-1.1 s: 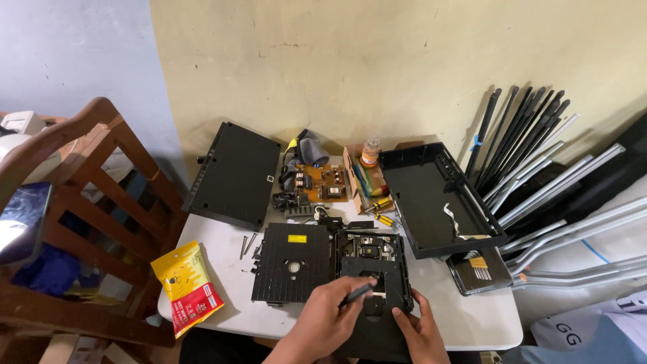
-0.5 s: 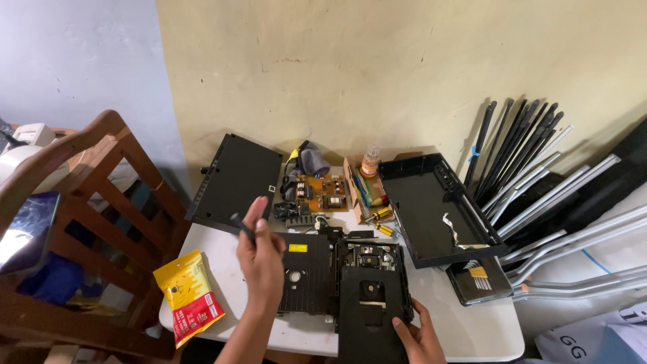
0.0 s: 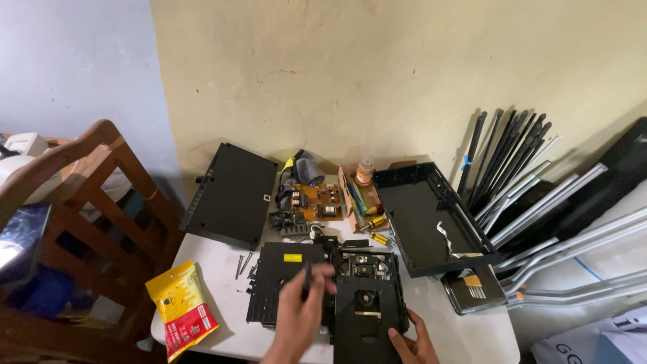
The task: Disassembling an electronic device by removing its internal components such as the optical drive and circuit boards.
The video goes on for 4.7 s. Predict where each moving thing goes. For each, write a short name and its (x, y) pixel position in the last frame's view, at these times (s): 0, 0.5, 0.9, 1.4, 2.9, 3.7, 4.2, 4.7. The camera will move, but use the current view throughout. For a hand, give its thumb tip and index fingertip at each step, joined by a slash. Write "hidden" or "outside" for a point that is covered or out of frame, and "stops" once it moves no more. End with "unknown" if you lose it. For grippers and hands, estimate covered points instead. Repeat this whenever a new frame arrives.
black screwdriver: (306, 282) (309, 324) (322, 327) (321, 322) (330, 331) (320, 330) (305, 323) (318, 330)
left hand: (322, 280)/(333, 270) (315, 327)/(328, 308) (329, 328)/(337, 334) (323, 330)/(336, 311) (338, 336)/(334, 321) (331, 327)/(328, 305) (314, 323)/(309, 298) (328, 330)/(332, 318)
right hand: (393, 323)/(406, 311) (390, 321)/(404, 310) (391, 329)/(398, 310) (387, 328)/(402, 313) (390, 328)/(392, 319) (391, 322)/(393, 311) stops

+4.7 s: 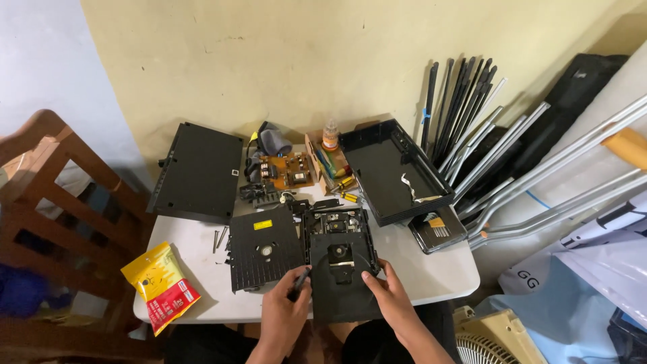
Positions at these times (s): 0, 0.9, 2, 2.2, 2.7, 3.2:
black plastic disc tray: (343, 275) (343, 284) (344, 300) (345, 300) stops
black screwdriver: (298, 284) (302, 292) (300, 308) (302, 308) (305, 309) (303, 291)
left hand: (307, 282)/(311, 272) (317, 288)/(312, 264) (317, 297)/(311, 286) (318, 299)/(312, 277) (320, 306)/(313, 274) (311, 297)/(310, 285)
right hand: (365, 270)/(366, 261) (363, 286)/(370, 260) (372, 281)/(375, 292) (371, 286)/(365, 289) (370, 289)/(367, 289) (374, 279)/(371, 290)

